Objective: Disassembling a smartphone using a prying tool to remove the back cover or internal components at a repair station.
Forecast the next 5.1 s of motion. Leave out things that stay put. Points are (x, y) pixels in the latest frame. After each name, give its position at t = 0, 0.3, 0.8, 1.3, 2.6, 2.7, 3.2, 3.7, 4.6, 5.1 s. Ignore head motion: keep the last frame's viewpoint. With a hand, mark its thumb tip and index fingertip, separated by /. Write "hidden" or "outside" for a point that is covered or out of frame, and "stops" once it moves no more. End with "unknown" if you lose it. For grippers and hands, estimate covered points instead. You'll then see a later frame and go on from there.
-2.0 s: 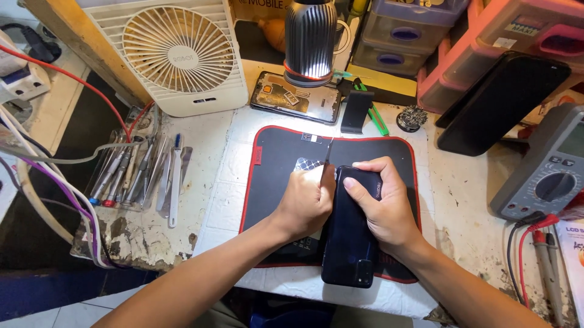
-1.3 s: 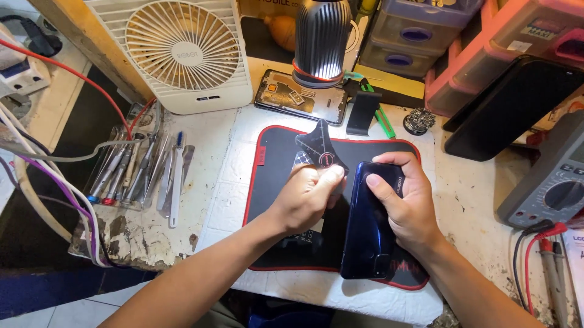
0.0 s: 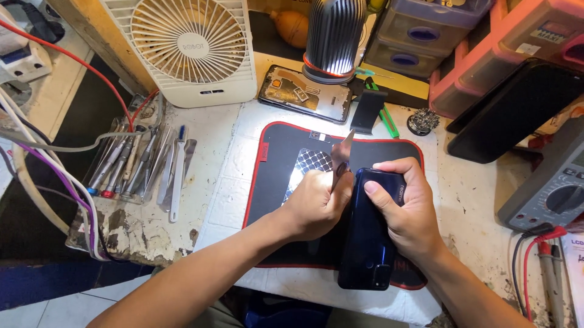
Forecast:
dark blue smartphone: (371, 230) (374, 229) (389, 212) (398, 149) (401, 159) (404, 159) (411, 164) (410, 167) (397, 167) (397, 168)
star-shaped metal prying tool: (341, 160) (342, 161) (355, 175) (320, 144) (345, 157) (345, 157) (346, 160) (347, 163) (351, 175) (356, 169)
left hand: (351, 171)/(333, 205) (354, 171)/(338, 205) (366, 196)/(346, 231) (343, 160)/(361, 164) (359, 180)/(359, 184) (357, 178)/(360, 181) (360, 175)/(361, 176) (362, 167)/(357, 182) (353, 169)/(339, 196) (359, 163)/(344, 189)
right hand: (373, 181)/(382, 168) (377, 178)/(386, 166) (394, 156)/(404, 147) (433, 145)/(439, 143) (396, 161)/(407, 138) (395, 161)/(409, 140) (395, 172)/(419, 140) (392, 174)/(413, 149) (387, 167)/(407, 145) (384, 167)/(403, 153)

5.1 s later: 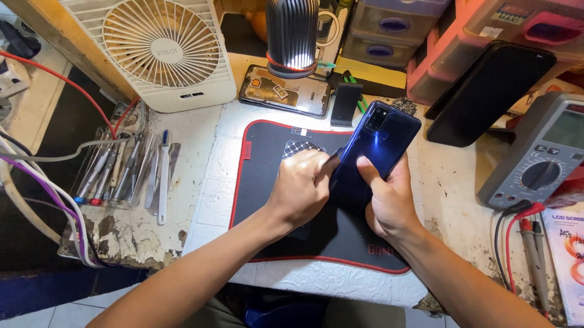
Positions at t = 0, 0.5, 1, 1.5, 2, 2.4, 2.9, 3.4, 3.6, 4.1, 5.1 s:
dark blue smartphone: (372, 157) (375, 156) (386, 147) (385, 149) (384, 148) (383, 146) (380, 150) (381, 149) (384, 153) (377, 152) (377, 153)
star-shaped metal prying tool: (332, 160) (307, 143) (307, 142) (313, 140) (311, 147) (310, 149) (310, 153) (317, 166) (313, 163) (318, 170) (329, 173)
left hand: (334, 153)/(321, 181) (317, 155)/(333, 167) (322, 153)/(334, 159) (323, 152)/(320, 187) (333, 161)/(333, 161) (329, 160)/(333, 156) (326, 161)/(327, 170) (328, 158)/(316, 186) (328, 154)/(317, 183) (325, 163)/(319, 187) (321, 163)/(323, 186)
right hand: (360, 157)/(377, 141) (369, 156)/(380, 131) (375, 155)/(388, 126) (378, 157)/(391, 125) (376, 156)/(389, 123) (374, 155)/(387, 125) (375, 158)/(386, 130) (370, 157)/(382, 129) (369, 160)/(383, 133) (362, 157)/(379, 131) (362, 155)/(381, 130)

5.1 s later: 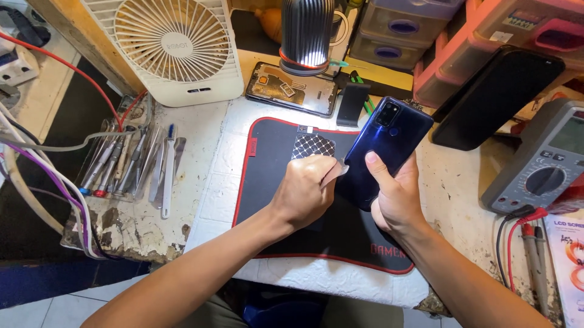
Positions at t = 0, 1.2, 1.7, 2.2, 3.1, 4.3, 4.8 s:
dark blue smartphone: (383, 154) (381, 154) (380, 154) (380, 153) (378, 156) (374, 195) (374, 195)
star-shaped metal prying tool: (335, 172) (337, 163) (338, 160) (339, 156) (327, 175) (290, 153) (295, 153)
left hand: (328, 162)/(328, 186) (331, 152)/(335, 173) (335, 149)/(331, 173) (335, 147)/(332, 169) (324, 164)/(320, 189) (299, 169)/(258, 172) (290, 139)/(266, 162)
right hand: (368, 156)/(388, 131) (368, 155)/(383, 136) (365, 155)/(381, 138) (364, 154)/(380, 135) (367, 155)/(381, 139) outside outside

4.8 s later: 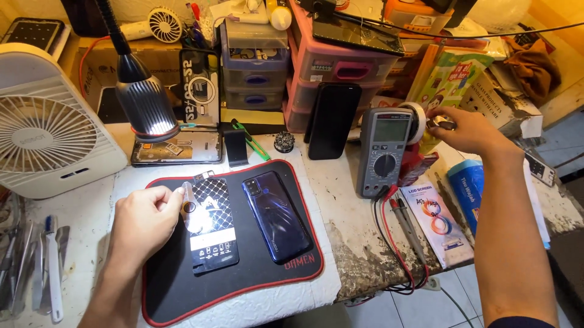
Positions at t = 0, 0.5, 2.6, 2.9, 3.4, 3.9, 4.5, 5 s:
yellow plastic bottle: (431, 138) (431, 138) hidden (329, 209) (325, 212) (318, 213) stops
metal pump bottle cap: (442, 122) (476, 108) hidden (438, 165) stops
left hand: (180, 191)/(159, 219) (180, 191)/(165, 221) (174, 193)/(168, 215) stops
right hand: (427, 127)/(426, 117) (450, 110)/(463, 104) unknown

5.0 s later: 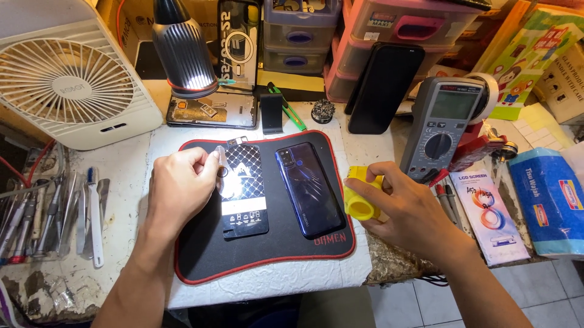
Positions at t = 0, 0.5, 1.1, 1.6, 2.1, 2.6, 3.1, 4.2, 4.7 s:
dark blue smartphone: (310, 190) (310, 190) (310, 190) (310, 190) (310, 190) (299, 182) (247, 161) stops
star-shaped metal prying tool: (222, 167) (215, 168) (225, 172) (226, 172) (210, 170) (156, 167) stops
yellow plastic bottle: (362, 193) (379, 160) (425, 159) (535, 108) (523, 114) (504, 123) hidden hidden hidden
left hand: (213, 155)/(207, 178) (211, 158)/(207, 180) (212, 158)/(197, 185) (214, 157)/(207, 183) (241, 166)/(237, 173) (273, 184)/(274, 172) (260, 165)/(244, 127) (262, 168)/(229, 121) (260, 173)/(225, 119)
right hand: (363, 217)/(352, 184) (375, 171)/(386, 135) (408, 160)/(435, 129) (518, 96)/(559, 91) (469, 122)/(470, 130) (283, 197)/(313, 162) (260, 165)/(243, 150) (263, 179)/(261, 167) (265, 186)/(256, 161)

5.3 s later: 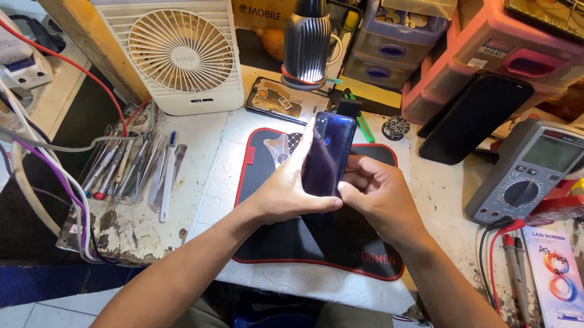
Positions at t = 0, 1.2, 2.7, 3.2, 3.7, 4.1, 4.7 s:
dark blue smartphone: (327, 167) (333, 171) (341, 177) (343, 188) (340, 188) (334, 190) (333, 193)
left hand: (342, 207)/(312, 118) (349, 212)/(323, 118) (351, 226)/(337, 130) (359, 222)/(337, 139) (350, 215)/(327, 144) (345, 208)/(343, 147) (341, 208)/(349, 153)
right hand: (334, 190)/(331, 163) (341, 179)/(339, 162) (356, 180)/(364, 128) (362, 169)/(361, 128) (352, 180)/(355, 130) (344, 193)/(344, 134) (347, 195)/(343, 139)

